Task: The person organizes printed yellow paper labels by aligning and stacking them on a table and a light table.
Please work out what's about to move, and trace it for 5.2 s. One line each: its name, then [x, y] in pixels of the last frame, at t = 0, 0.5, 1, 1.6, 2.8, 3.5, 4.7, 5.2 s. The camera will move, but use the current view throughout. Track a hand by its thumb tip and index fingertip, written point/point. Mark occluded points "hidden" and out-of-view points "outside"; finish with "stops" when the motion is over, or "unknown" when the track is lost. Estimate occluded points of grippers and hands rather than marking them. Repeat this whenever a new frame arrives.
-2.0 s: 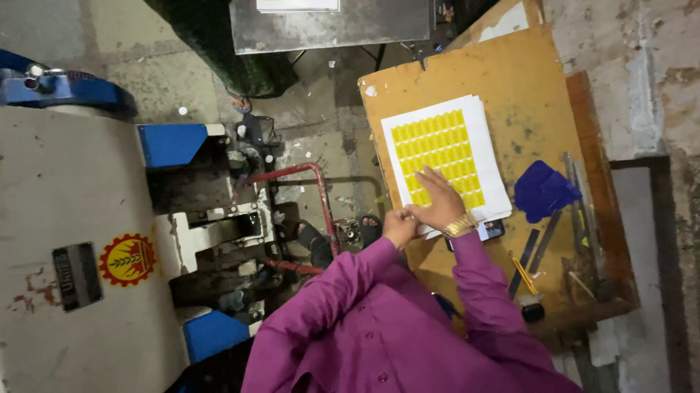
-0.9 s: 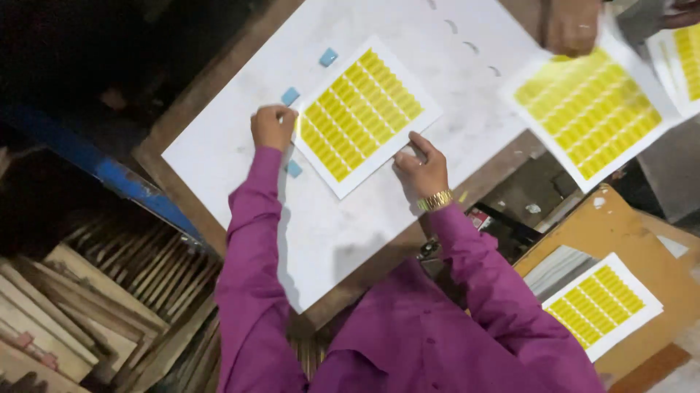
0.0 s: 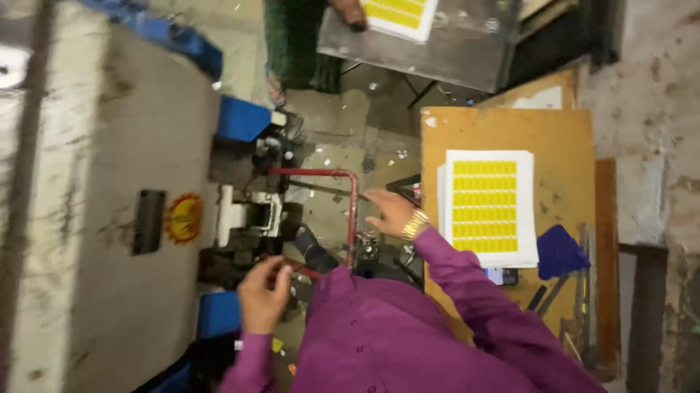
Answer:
left hand: [286, 267]/[279, 258] [325, 345]/[318, 351] [351, 276]/[344, 276] [196, 368]/[183, 369] [128, 324]/[103, 327] [131, 318]/[105, 323] [63, 281]/[44, 277] [82, 229]/[67, 230]
right hand: [369, 220]/[365, 189] [374, 132]/[346, 104] [315, 185]/[291, 186] [243, 197]/[212, 163] [172, 185]/[148, 152] [167, 184]/[142, 154] [170, 173]/[141, 145] [166, 175]/[142, 148]

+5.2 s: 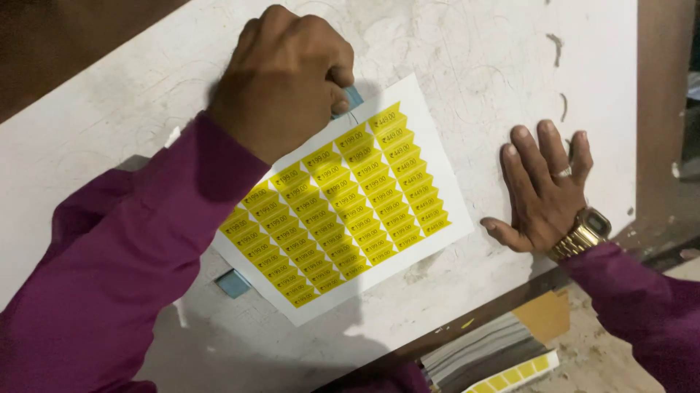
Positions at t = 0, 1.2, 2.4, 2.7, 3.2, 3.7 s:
left hand: [337, 93]/[333, 79] [351, 94]/[344, 95] [363, 85]/[352, 80] [316, 101]/[321, 96] [300, 79]/[295, 78] [319, 83]/[306, 82]
right hand: [489, 218]/[511, 144] [483, 211]/[500, 142] [477, 203]/[491, 142] [476, 205]/[493, 141] [474, 205]/[495, 142] [480, 203]/[501, 142]

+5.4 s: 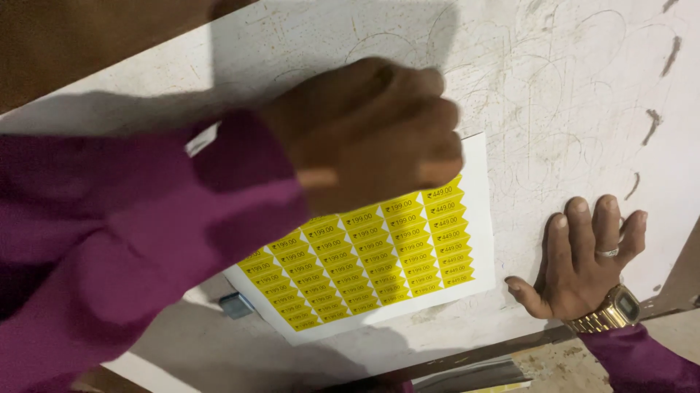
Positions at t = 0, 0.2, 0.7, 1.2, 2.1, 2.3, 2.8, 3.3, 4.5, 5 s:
left hand: [435, 182]/[416, 180] [442, 174]/[416, 168] [419, 156]/[414, 153] [423, 142]/[421, 138] [384, 184]/[390, 166] [387, 178]/[400, 151] [379, 139]/[385, 134] [375, 138]/[388, 127] [471, 106]/[484, 40] [536, 115]/[590, 15]
right hand: [519, 279]/[560, 216] [516, 278]/[558, 214] [512, 276]/[550, 212] [512, 274]/[550, 210] [510, 272]/[547, 207] [507, 274]/[543, 208] [503, 262]/[540, 201] [504, 261]/[540, 200] [513, 271]/[551, 214] [512, 274]/[554, 222]

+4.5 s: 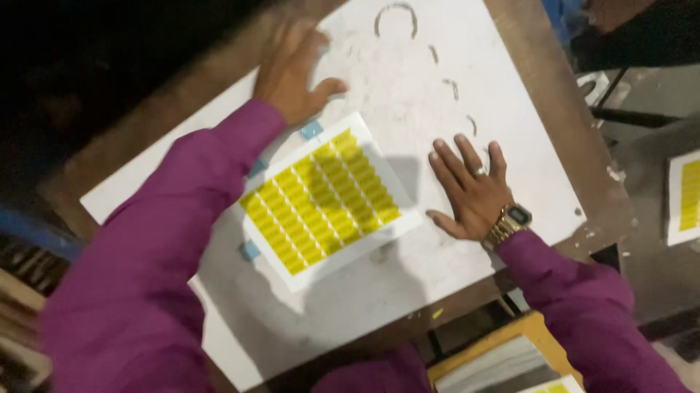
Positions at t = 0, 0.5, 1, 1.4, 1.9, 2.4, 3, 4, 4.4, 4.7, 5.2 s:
yellow label sheet: [320, 201] [320, 201] [295, 274] [363, 372] outside stops
yellow label sheet: outside outside outside outside outside outside outside [280, 203] [264, 179] [264, 143] [264, 143]
left hand: [337, 101]/[323, 65] [377, 94]/[354, 34] [322, 348]/[274, 309] [385, 387]/[345, 349] outside outside outside [155, 299]/[149, 296] [100, 287]/[97, 290] [43, 298]/[47, 294] outside
right hand: [431, 215]/[435, 159] [436, 221]/[442, 165] [432, 299]/[474, 278] outside outside outside outside [319, 355]/[333, 322] [285, 324]/[300, 300] [284, 384]/[297, 364] [341, 351]/[355, 337]

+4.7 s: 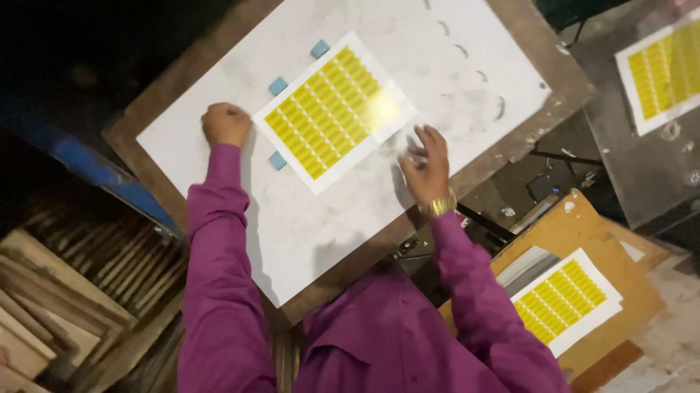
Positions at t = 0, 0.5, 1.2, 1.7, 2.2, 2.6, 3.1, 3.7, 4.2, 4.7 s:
yellow label sheet: [560, 302] [560, 302] [560, 302] outside [665, 380] [536, 302] [318, 155] [338, 41] stops
yellow label sheet: hidden hidden hidden hidden hidden [522, 280] [522, 280] [522, 280] [522, 280] [525, 315]
left hand: [243, 112]/[244, 113] [494, 314]/[497, 304] [559, 382]/[545, 376] [514, 370]/[509, 367] [532, 341]/[515, 337] [487, 305]/[490, 305] [266, 157]/[265, 155] [266, 62]/[263, 66] [377, 178]/[378, 173] [459, 312]/[462, 308]
right hand: [408, 158]/[421, 129] [409, 284]/[424, 264] [465, 309]/[467, 307] outside [553, 369]/[568, 362] [516, 298]/[517, 281] [394, 176]/[400, 160] [383, 122]/[397, 99] [460, 308]/[496, 307] [475, 302]/[504, 295]

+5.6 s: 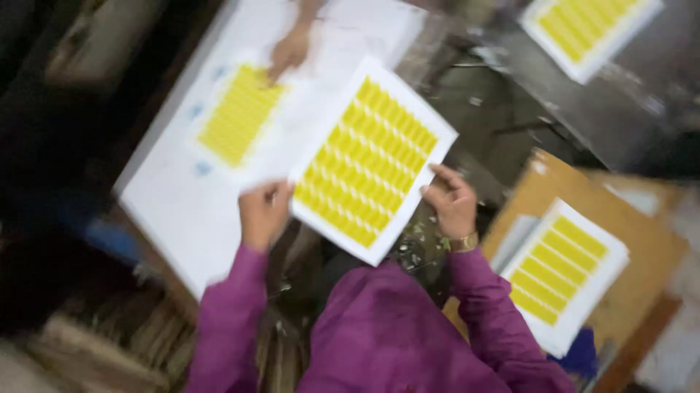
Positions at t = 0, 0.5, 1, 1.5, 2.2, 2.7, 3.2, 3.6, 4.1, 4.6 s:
yellow label sheet: [366, 162] [282, 141] hidden hidden hidden [420, 125] [420, 125] hidden hidden hidden
yellow label sheet: [556, 271] [556, 271] [556, 271] [638, 304] [457, 271] [242, 159] [182, 135] hidden hidden hidden
yellow label sheet: hidden hidden hidden hidden [511, 295] [511, 295] [511, 295] [511, 295] [522, 295] [435, 281]
left hand: [291, 186]/[288, 185] [223, 162]/[223, 165] [337, 198]/[337, 195] [539, 327]/[537, 320] [399, 281]/[398, 281] [195, 170]/[192, 171] [198, 163]/[191, 145] [422, 372]/[427, 358] [456, 313]/[456, 315] [392, 277]/[390, 288]
right hand: [424, 192]/[432, 168] [340, 169]/[343, 140] [543, 311]/[585, 294] [558, 314]/[586, 290] [467, 265]/[465, 243] [308, 191]/[311, 167] [333, 225]/[333, 202] [460, 306]/[469, 286] [538, 359]/[556, 346] [469, 270]/[472, 251]

